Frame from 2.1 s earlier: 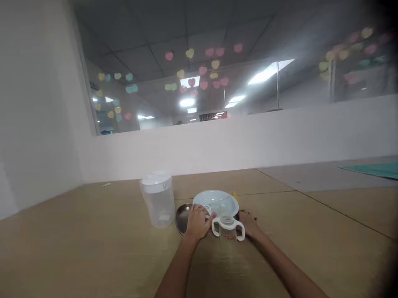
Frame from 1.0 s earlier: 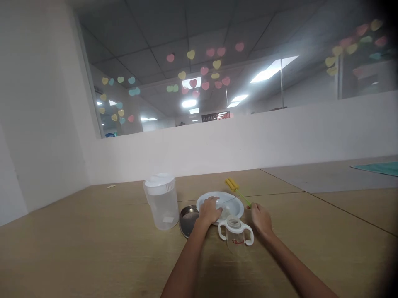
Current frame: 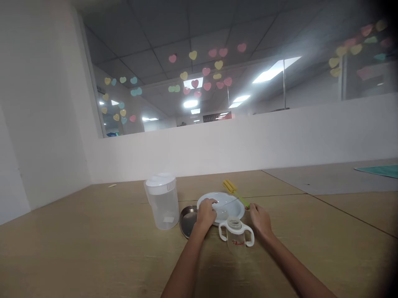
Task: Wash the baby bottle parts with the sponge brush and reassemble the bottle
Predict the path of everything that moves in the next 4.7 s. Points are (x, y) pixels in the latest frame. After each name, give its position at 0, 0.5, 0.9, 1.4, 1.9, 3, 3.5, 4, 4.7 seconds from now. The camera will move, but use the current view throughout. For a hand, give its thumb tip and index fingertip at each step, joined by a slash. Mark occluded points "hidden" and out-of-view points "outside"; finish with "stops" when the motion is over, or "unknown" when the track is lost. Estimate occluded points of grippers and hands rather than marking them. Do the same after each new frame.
yellow sponge brush with green handle: (237, 194) (236, 194) (235, 194) (234, 195) (221, 204) (221, 206) (222, 201) (229, 195) (228, 195)
straw with white weighted ball: (214, 207) (212, 211) (212, 211) (211, 211) (196, 205) (192, 201) (190, 202) (187, 202) (186, 218)
left hand: (210, 210)/(217, 202) (211, 212)/(218, 213) (213, 213)/(215, 212) (208, 213)/(213, 209) (205, 206)/(195, 195) (195, 202)/(185, 193) (191, 202)/(182, 194) (188, 202)/(179, 193) (196, 219)/(196, 214)
right hand: (252, 205)/(246, 210) (251, 206)/(245, 210) (251, 205)/(245, 210) (250, 205)/(244, 210) (239, 201)/(245, 217) (239, 203)/(245, 217) (240, 201)/(244, 215) (249, 199)/(248, 211) (248, 199)/(248, 212)

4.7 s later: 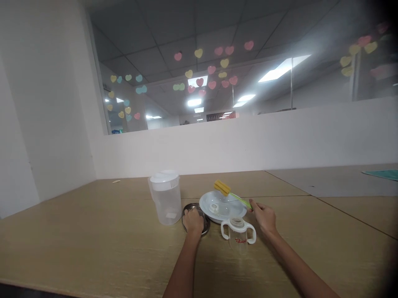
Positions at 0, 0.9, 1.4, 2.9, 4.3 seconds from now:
yellow sponge brush with green handle: (231, 194) (233, 191) (236, 192) (236, 190) (250, 199)
left hand: (198, 216)/(198, 211) (226, 217)/(222, 206) (226, 215)/(220, 203) (230, 212)/(222, 202) unknown
right hand: (251, 199)/(250, 211) (253, 198)/(251, 210) (256, 198)/(254, 210) (255, 199)/(252, 209) (265, 202)/(271, 216)

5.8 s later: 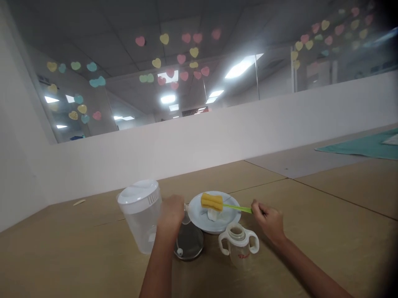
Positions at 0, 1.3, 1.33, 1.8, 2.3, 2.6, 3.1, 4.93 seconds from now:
yellow sponge brush with green handle: (225, 206) (227, 201) (229, 198) (230, 198) (226, 203) (231, 195) (232, 193) (237, 189)
clear dome bottle cap: (184, 213) hidden hidden (185, 222) (185, 222) hidden hidden hidden
clear silicone nipple: (222, 219) (222, 219) (222, 219) (222, 219) (215, 212) (208, 185) (201, 192) hidden
left hand: (181, 220)/(182, 206) (196, 211)/(199, 208) (198, 209)/(202, 206) (215, 216)/(219, 208) (215, 206)/(217, 207) (201, 182)/(210, 187) (202, 191)/(205, 189) (202, 206)/(201, 205)
right hand: (255, 200)/(260, 216) (256, 198)/(261, 214) (258, 198)/(263, 214) (260, 199)/(268, 215) (255, 199)/(259, 215) (256, 198)/(258, 211) (261, 197)/(269, 211) (263, 196)/(270, 209)

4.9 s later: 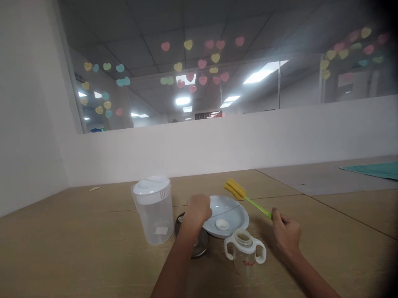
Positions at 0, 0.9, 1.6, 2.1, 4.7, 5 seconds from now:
yellow sponge brush with green handle: (247, 199) (242, 202) (251, 198) (236, 210) (244, 202) (246, 200)
white screw collar ring: (222, 223) (221, 195) (213, 199) (217, 188) (193, 240) (193, 240)
left hand: (210, 210)/(208, 209) (218, 192)/(221, 192) (212, 194)/(215, 193) (211, 188)/(213, 186) (195, 223)/(197, 218) (226, 218)/(224, 214)
right hand: (274, 210)/(281, 224) (270, 210)/(274, 225) (274, 211)/(279, 225) (266, 213)/(270, 228) (276, 211)/(283, 225) (277, 212)/(283, 225)

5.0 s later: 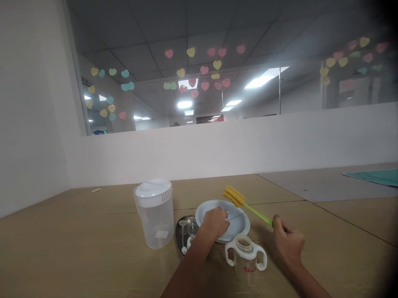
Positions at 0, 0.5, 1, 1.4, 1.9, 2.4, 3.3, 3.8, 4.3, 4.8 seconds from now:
yellow sponge brush with green handle: (246, 205) (244, 207) (247, 202) (247, 203) (257, 198) (242, 207) (232, 210) (238, 212) (258, 212) hidden
clear baby bottle with white handles: (245, 258) (245, 258) (245, 258) (247, 262) (230, 214) (211, 202) (215, 203) (212, 201) (211, 199) (244, 252)
left hand: (226, 223)/(224, 219) (228, 235)/(228, 234) (239, 229)/(238, 225) (261, 277)/(256, 253) (242, 220)/(235, 199) (219, 206)/(219, 185) (226, 206)/(232, 208) (224, 204)/(231, 204) (221, 200)/(221, 183) (261, 256)/(256, 220)
right hand: (277, 218)/(283, 232) (275, 215)/(281, 233) (276, 215)/(281, 231) (276, 216)/(282, 232) (283, 216)/(288, 230) (278, 217)/(283, 231) (268, 220)/(268, 234) (276, 219)/(276, 235) (279, 215)/(278, 222) (256, 234)/(260, 239)

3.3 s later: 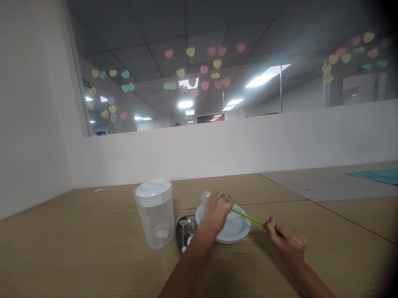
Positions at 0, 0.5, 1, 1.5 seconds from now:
yellow sponge brush with green handle: (233, 210) (239, 212) (259, 211) hidden
clear baby bottle with white handles: (215, 203) (212, 201) (211, 199) (245, 252)
left hand: (226, 206)/(232, 207) (224, 204)/(231, 204) (221, 199)/(221, 183) (261, 256)/(256, 220)
right hand: (269, 220)/(269, 234) (276, 219)/(277, 235) (280, 215)/(279, 222) (257, 234)/(261, 239)

